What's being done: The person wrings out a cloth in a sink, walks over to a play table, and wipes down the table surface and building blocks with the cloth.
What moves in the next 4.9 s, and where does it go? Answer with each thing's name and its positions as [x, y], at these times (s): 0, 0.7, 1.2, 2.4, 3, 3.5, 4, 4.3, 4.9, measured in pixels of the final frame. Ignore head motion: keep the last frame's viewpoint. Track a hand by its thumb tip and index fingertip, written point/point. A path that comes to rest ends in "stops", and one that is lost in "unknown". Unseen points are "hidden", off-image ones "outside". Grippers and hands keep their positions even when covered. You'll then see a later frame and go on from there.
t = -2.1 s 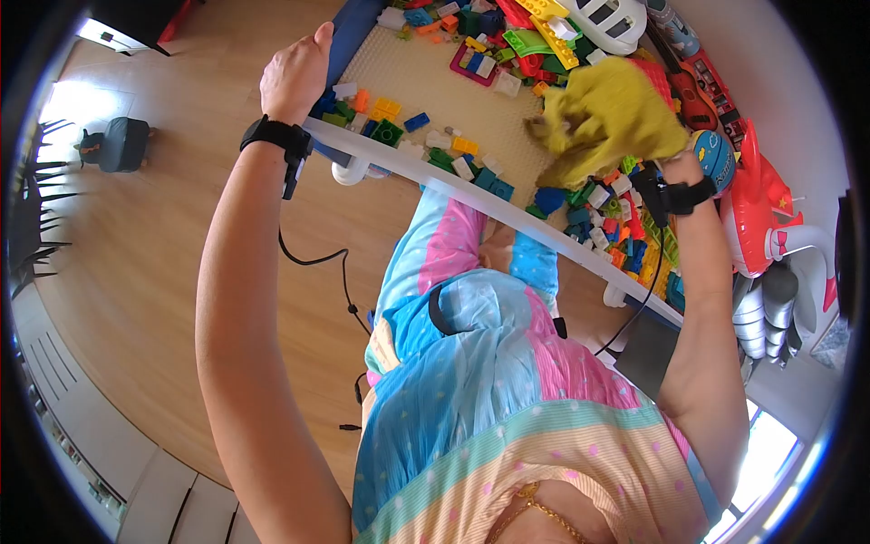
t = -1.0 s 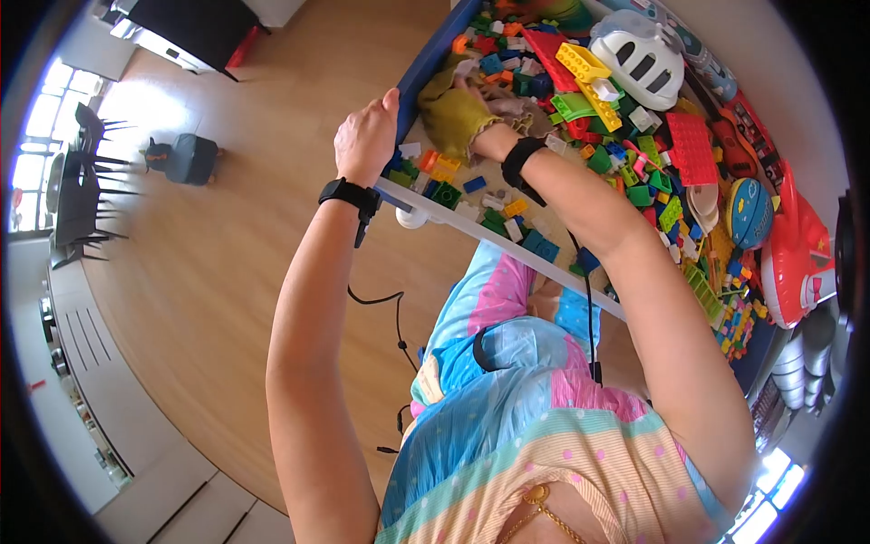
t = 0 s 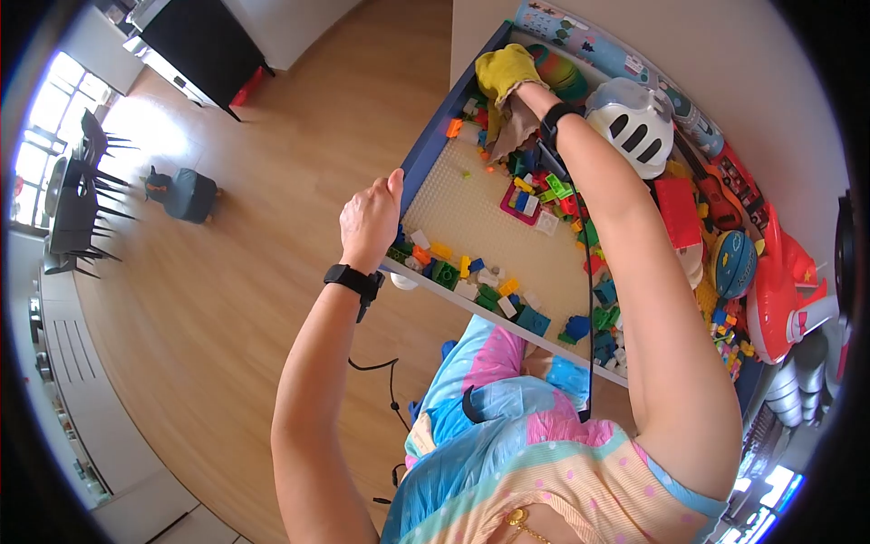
yellow cleaning cloth: [506, 79] [486, 133] [499, 251] [524, 233] [552, 118] [545, 161] [533, 238] [605, 210] [505, 114]
red square baseplate: [549, 177] [549, 177] [549, 177] [549, 177] [549, 177] [491, 160] [537, 188] [537, 188] [487, 153]
yellow window block: [576, 153] [576, 153] [576, 153] [576, 153] [576, 153] [436, 181] stops
long yellow brick: [595, 191] [595, 191] [595, 191] [595, 191] [595, 191] [595, 191] [494, 267] stops
right hand: [489, 71]/[492, 66] [485, 137]/[477, 123] [479, 272]/[459, 248] [546, 248]/[530, 235] [529, 114]/[534, 108] [531, 162]/[519, 154] [529, 240]/[512, 227] [590, 192]/[575, 174] [499, 123]/[495, 113]

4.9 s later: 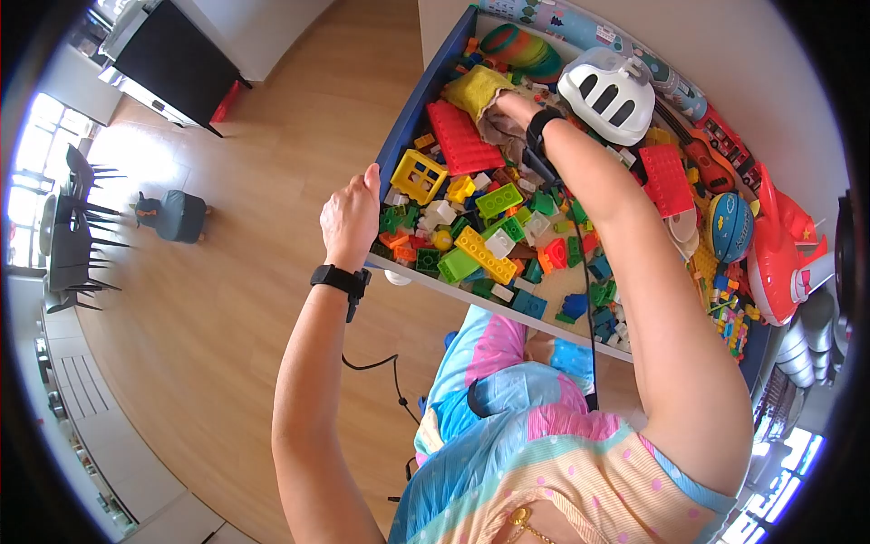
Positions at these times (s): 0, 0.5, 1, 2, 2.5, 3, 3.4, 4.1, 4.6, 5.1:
yellow cleaning cloth: [480, 98] [486, 185] [579, 178] [556, 204] [554, 156] [582, 211] [660, 206] [667, 145] [521, 197] [564, 224]
red square baseplate: [462, 139] [493, 262] [491, 293] stops
yellow window block: [417, 177] [419, 194] [420, 182] stops
left hand: [373, 168]/[364, 195] [371, 168]/[364, 192] [372, 168]/[364, 193] [372, 169]/[363, 190] [372, 167]/[364, 187] [372, 168]/[362, 189] [372, 168]/[361, 188] [372, 167]/[363, 189] [372, 168]/[362, 189] [484, 306]/[482, 252]
right hand: [474, 107]/[469, 98] [519, 204]/[516, 203] [569, 165]/[552, 152] [573, 219]/[571, 212] [569, 169]/[558, 154] [593, 231]/[591, 219] [668, 210]/[667, 192] [660, 187]/[661, 179] [509, 208]/[510, 202] [556, 250]/[557, 239]

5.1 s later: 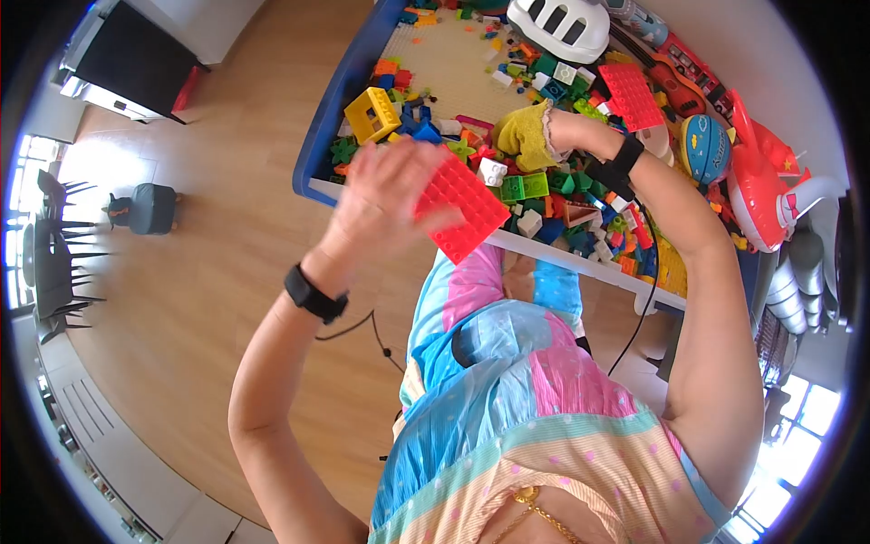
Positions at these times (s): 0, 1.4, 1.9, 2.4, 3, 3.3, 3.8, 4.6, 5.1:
yellow cleaning cloth: [525, 135] [523, 138] [593, 125] [563, 56] [485, 107] [482, 108] [494, 113] [458, 19] [527, 56]
red square baseplate: [462, 208] [397, 140] [388, 147] stops
magenta square frame piece: [474, 131] hidden hidden hidden [518, 164] stops
left hand: [443, 211]/[434, 152] [445, 183]/[437, 138] [519, 156]/[501, 112] [517, 173]/[502, 147] [512, 180]/[503, 154] [512, 183]/[502, 159] [509, 182]/[500, 163] [524, 180]/[515, 145] [349, 91]/[331, 73]
right hand: [520, 162]/[520, 151] [525, 136]/[534, 134] [616, 138]/[607, 119] [590, 95]/[580, 68] [503, 101]/[486, 82] [500, 117]/[476, 95] [515, 116]/[490, 108] [460, 14]/outside [532, 62]/[528, 43]

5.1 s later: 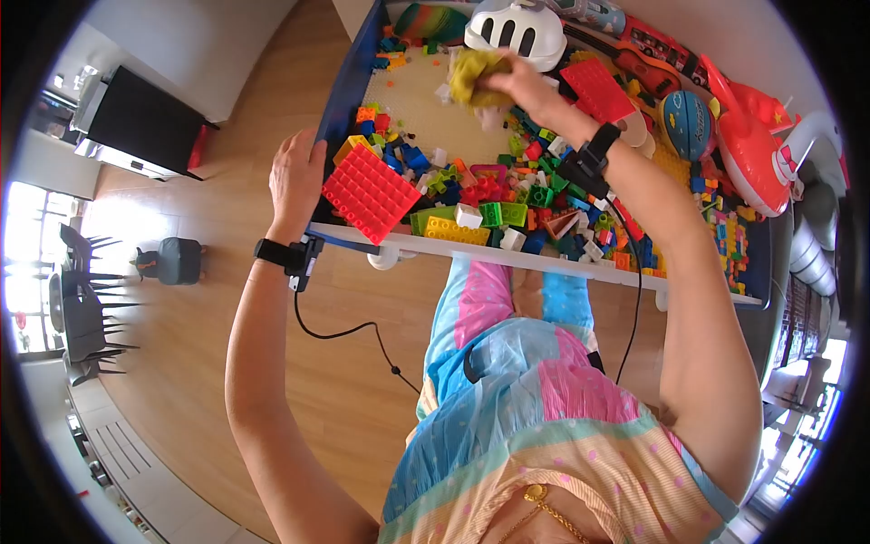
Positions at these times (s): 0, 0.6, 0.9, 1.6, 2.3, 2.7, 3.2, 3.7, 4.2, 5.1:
yellow cleaning cloth: [477, 80] [438, 126] [411, 103] [460, 58] [423, 103] [405, 56] [473, 102] [424, 109] [376, 77] [374, 85]
left hand: [327, 144]/[311, 130] [325, 157]/[305, 157] [323, 157]/[305, 157] [319, 157]/[309, 164] stops
right hand: [481, 85]/[478, 68] [454, 111]/[451, 107] [425, 89]/[422, 82] [474, 50]/[468, 41] [433, 108]/[419, 104] [412, 58]/[409, 43] [487, 104]/[466, 87] [438, 108]/[424, 109] [387, 73]/[378, 63] [383, 81]/[372, 72]

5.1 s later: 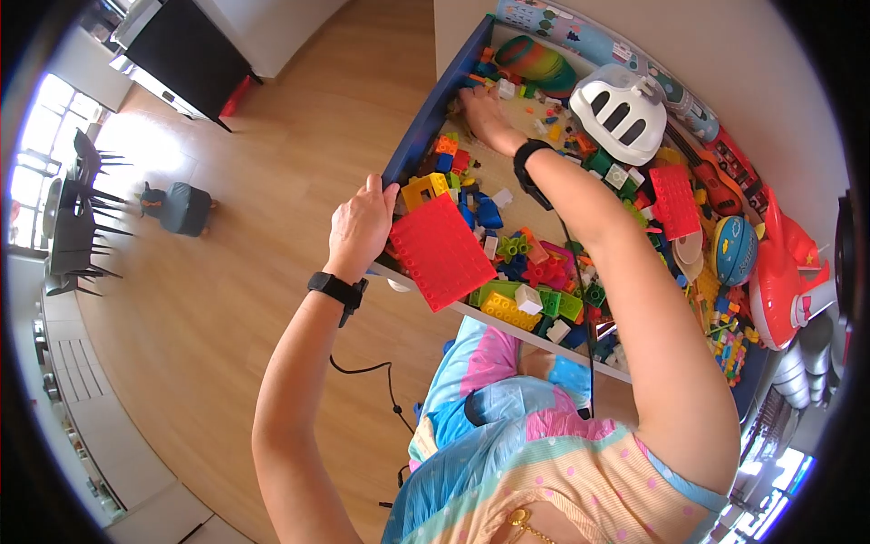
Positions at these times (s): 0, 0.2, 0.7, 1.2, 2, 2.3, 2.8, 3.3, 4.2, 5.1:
yellow cleaning cloth: [462, 113] [463, 113] [520, 146] [474, 125] [631, 219] [607, 219] [505, 140] [512, 163] [515, 152] [540, 107]
right hand: [474, 112]/[464, 97] [476, 109]/[469, 101] [521, 130]/[516, 129] [475, 125]/[477, 112] [634, 209]/[620, 190] [616, 214]/[606, 185] [500, 153]/[504, 147] [512, 168]/[514, 163] [521, 151]/[516, 133] [537, 101]/[540, 83]

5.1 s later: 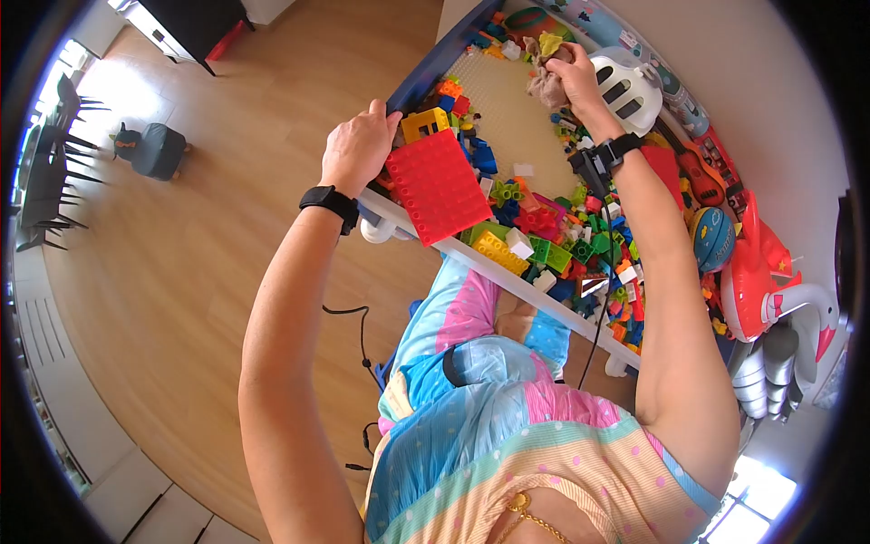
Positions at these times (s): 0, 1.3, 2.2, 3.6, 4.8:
yellow cleaning cloth: [548, 68] [513, 101] [488, 82] [560, 166] [547, 154]
right hand: [547, 62]/[551, 48] [516, 121]/[511, 103] [486, 97]/[478, 77] [564, 170]/[562, 157] [552, 162]/[549, 151]

